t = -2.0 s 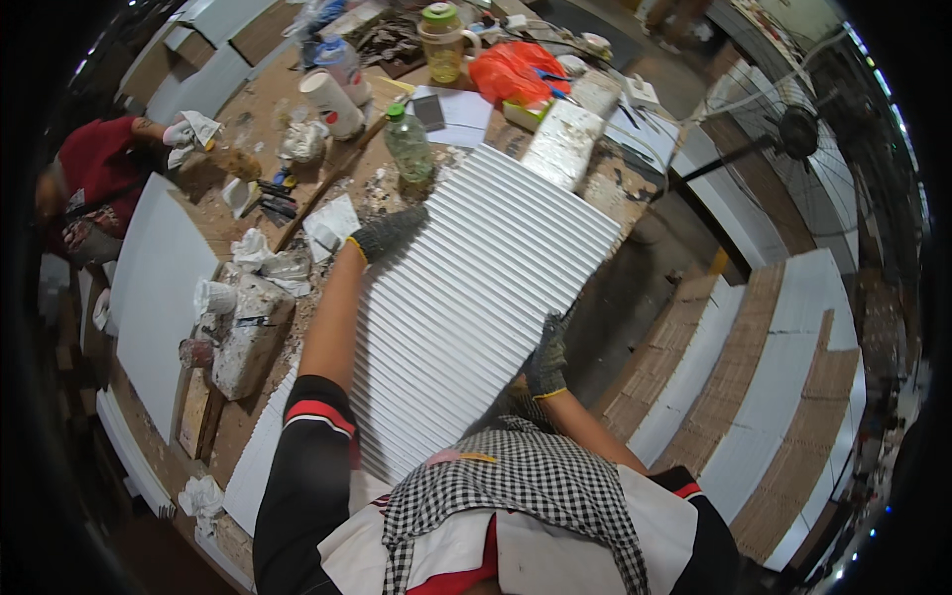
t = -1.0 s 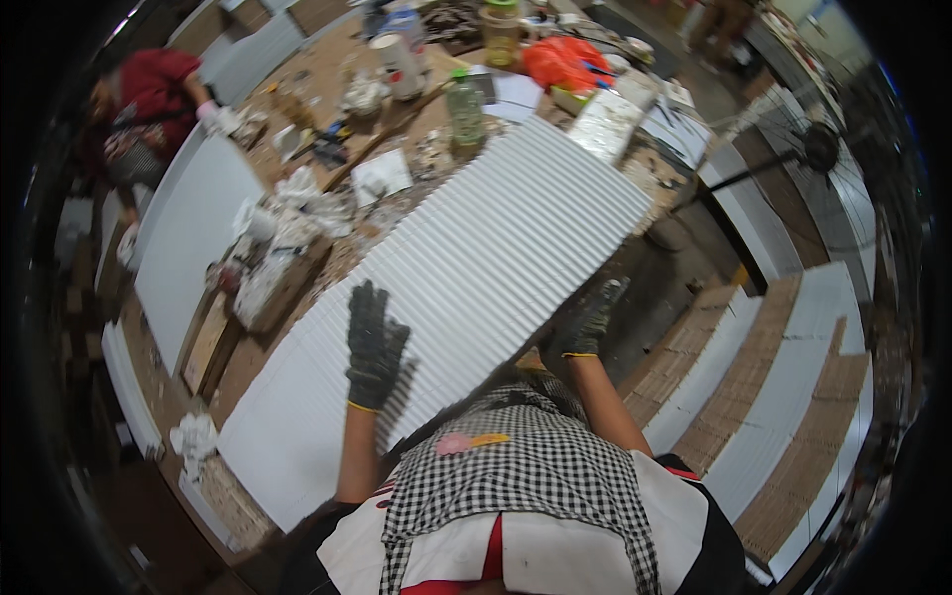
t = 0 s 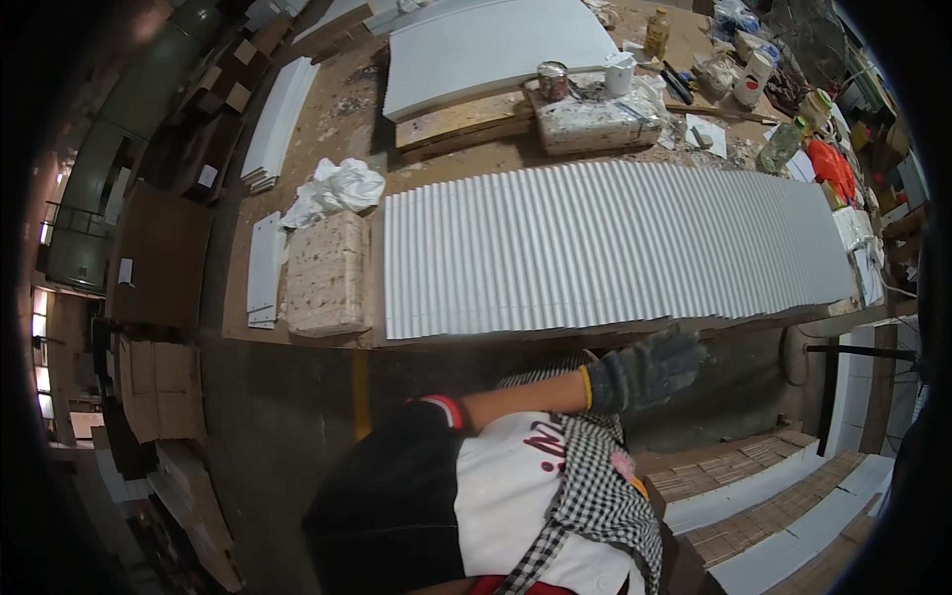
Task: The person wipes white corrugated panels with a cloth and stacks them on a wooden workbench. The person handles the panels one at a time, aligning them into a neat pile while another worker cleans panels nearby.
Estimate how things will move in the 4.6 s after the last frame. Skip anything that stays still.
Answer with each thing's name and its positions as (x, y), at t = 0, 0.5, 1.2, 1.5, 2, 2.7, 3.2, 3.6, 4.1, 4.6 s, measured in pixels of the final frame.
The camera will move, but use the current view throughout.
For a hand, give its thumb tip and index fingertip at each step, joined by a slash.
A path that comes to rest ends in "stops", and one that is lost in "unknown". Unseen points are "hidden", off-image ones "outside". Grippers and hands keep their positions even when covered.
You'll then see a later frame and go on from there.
row of white panels: (632, 245) (632, 245) (647, 271) (657, 283) (635, 279) (632, 280) (640, 277) (634, 279) (625, 270) (632, 268)
left hand: (664, 395)/(689, 376) (498, 375)/(514, 342) (448, 185)/(456, 164) (487, 189)/(496, 184) (516, 181)/(530, 178) (549, 183)/(538, 188) (583, 179)/(575, 181) (612, 178)/(619, 182) (627, 176)/(638, 179) (647, 176)/(657, 177)
right hand: (634, 460)/(624, 458) (572, 479)/(566, 477) (515, 378)/(535, 369) (473, 342)/(497, 328) (525, 323)/(567, 336) (549, 319)/(570, 333) (580, 315)/(615, 336) (633, 310)/(656, 337) (665, 299)/(690, 329) (691, 299)/(715, 333)

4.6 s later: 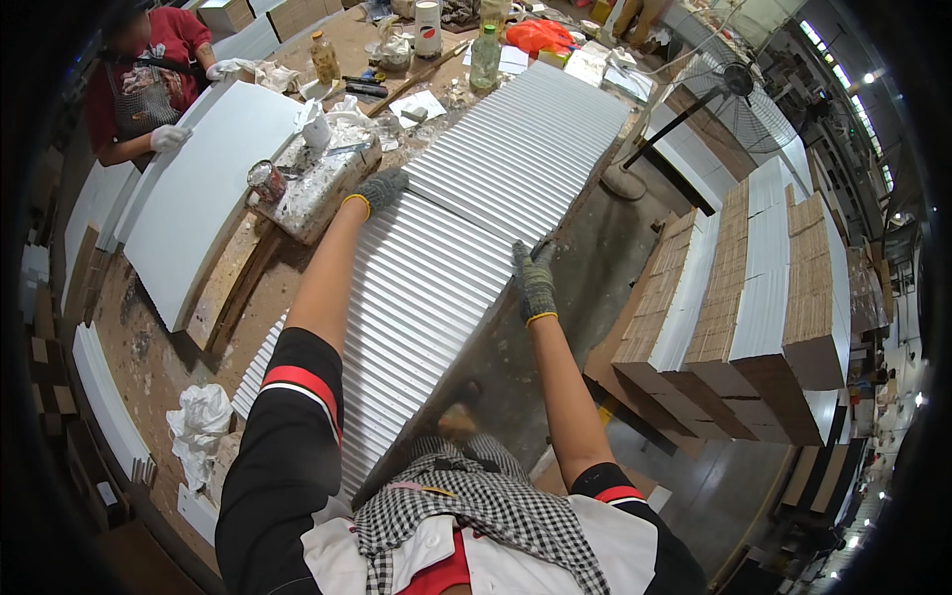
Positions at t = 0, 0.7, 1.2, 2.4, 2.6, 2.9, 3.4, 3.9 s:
row of white panels: (443, 256) (449, 245) (459, 225) (499, 198) (506, 199) (509, 191) (511, 188) (515, 185)
left hand: (394, 188)/(402, 180) (389, 166)/(388, 159) (420, 159)/(419, 159) (451, 137)/(460, 131) (463, 134)/(476, 124) (462, 125)/(474, 127) (496, 96)/(499, 98) (509, 92)/(509, 94)
right hand: (510, 244)/(550, 244) (522, 249)/(522, 236) (535, 227)/(556, 218) (572, 204)/(593, 195) (569, 197)/(591, 183) (586, 169)/(604, 176) (598, 159)/(620, 150) (603, 136)/(621, 138)

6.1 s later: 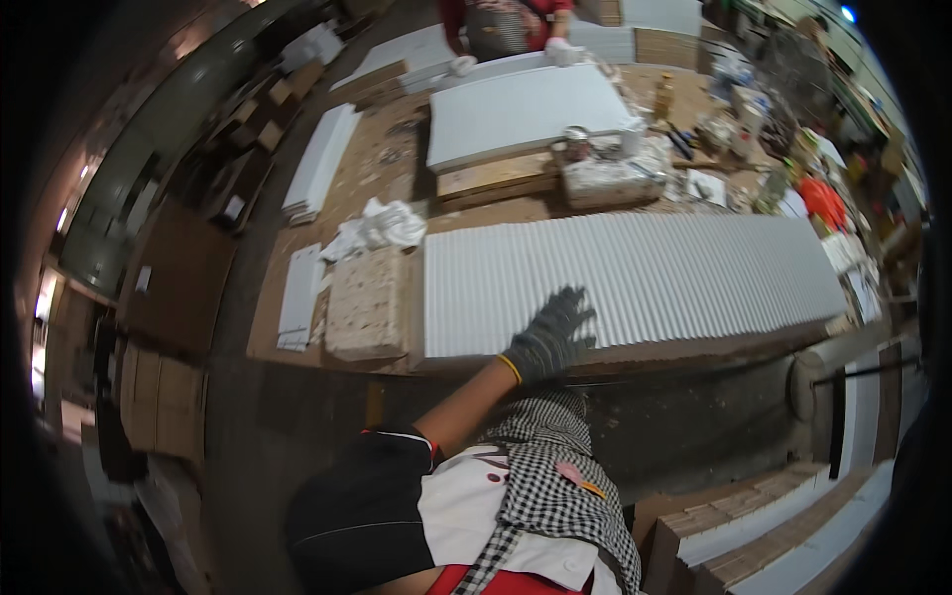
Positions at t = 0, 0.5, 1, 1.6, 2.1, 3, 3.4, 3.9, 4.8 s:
white cloth: (379, 229) (365, 233) (389, 196) (389, 323) (476, 277) (450, 307) (449, 223) (435, 357) (552, 285)
left hand: (586, 350)/(588, 318) (425, 230)/(412, 211) (368, 184)/(369, 177) (341, 309)/(349, 272) (458, 355)/(426, 310) (457, 358)/(426, 318) (457, 370)/(427, 323) (459, 359)/(439, 322) (391, 310)/(372, 292)
right hand: (624, 504)/(626, 505) (624, 491)/(625, 494) (661, 478)/(659, 462) (386, 342)/(408, 273) (477, 295)/(498, 268) (446, 345)/(442, 316) (436, 245)/(440, 224) (451, 375)/(451, 352) (548, 291)/(561, 279)

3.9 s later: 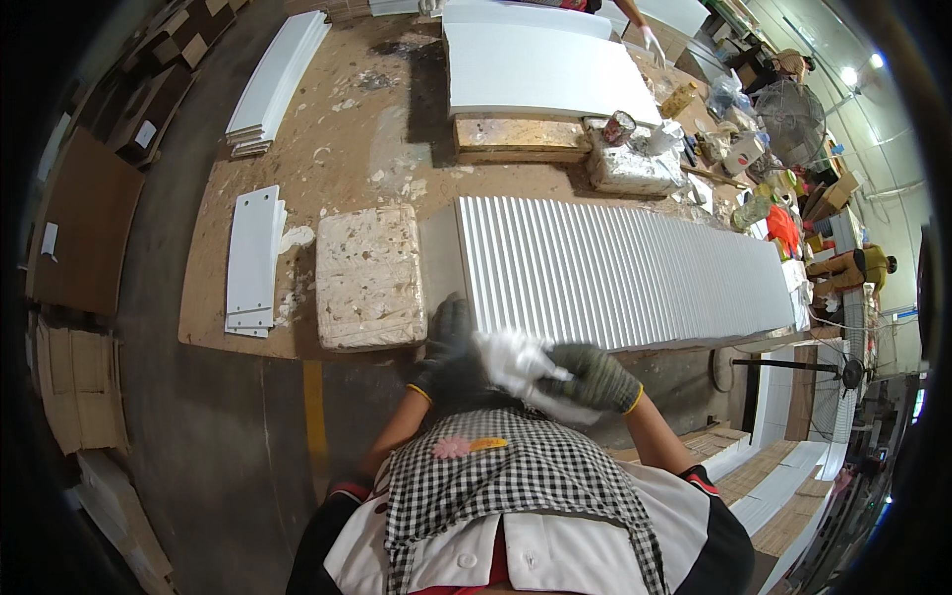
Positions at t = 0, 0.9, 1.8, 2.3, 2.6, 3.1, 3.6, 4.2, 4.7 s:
white cloth: (522, 367) (637, 276) (659, 368) (655, 232) (681, 299) (631, 447) (695, 291) (672, 251) (727, 256)
left hand: (489, 347)/(462, 302) (420, 294)/(392, 268) (413, 288)/(401, 272) (411, 289)/(401, 274) (432, 279)/(420, 262) (582, 195)/(574, 178) (586, 205)/(580, 204) (585, 209)/(581, 208) (579, 208)/(563, 206)
right hand: (541, 386)/(532, 358) (607, 287)/(619, 277) (641, 375)/(645, 358) (603, 218)/(630, 211) (626, 293)/(649, 280) (618, 448)/(621, 442) (660, 306)/(675, 304) (628, 281)/(638, 278) (667, 247)/(687, 247)

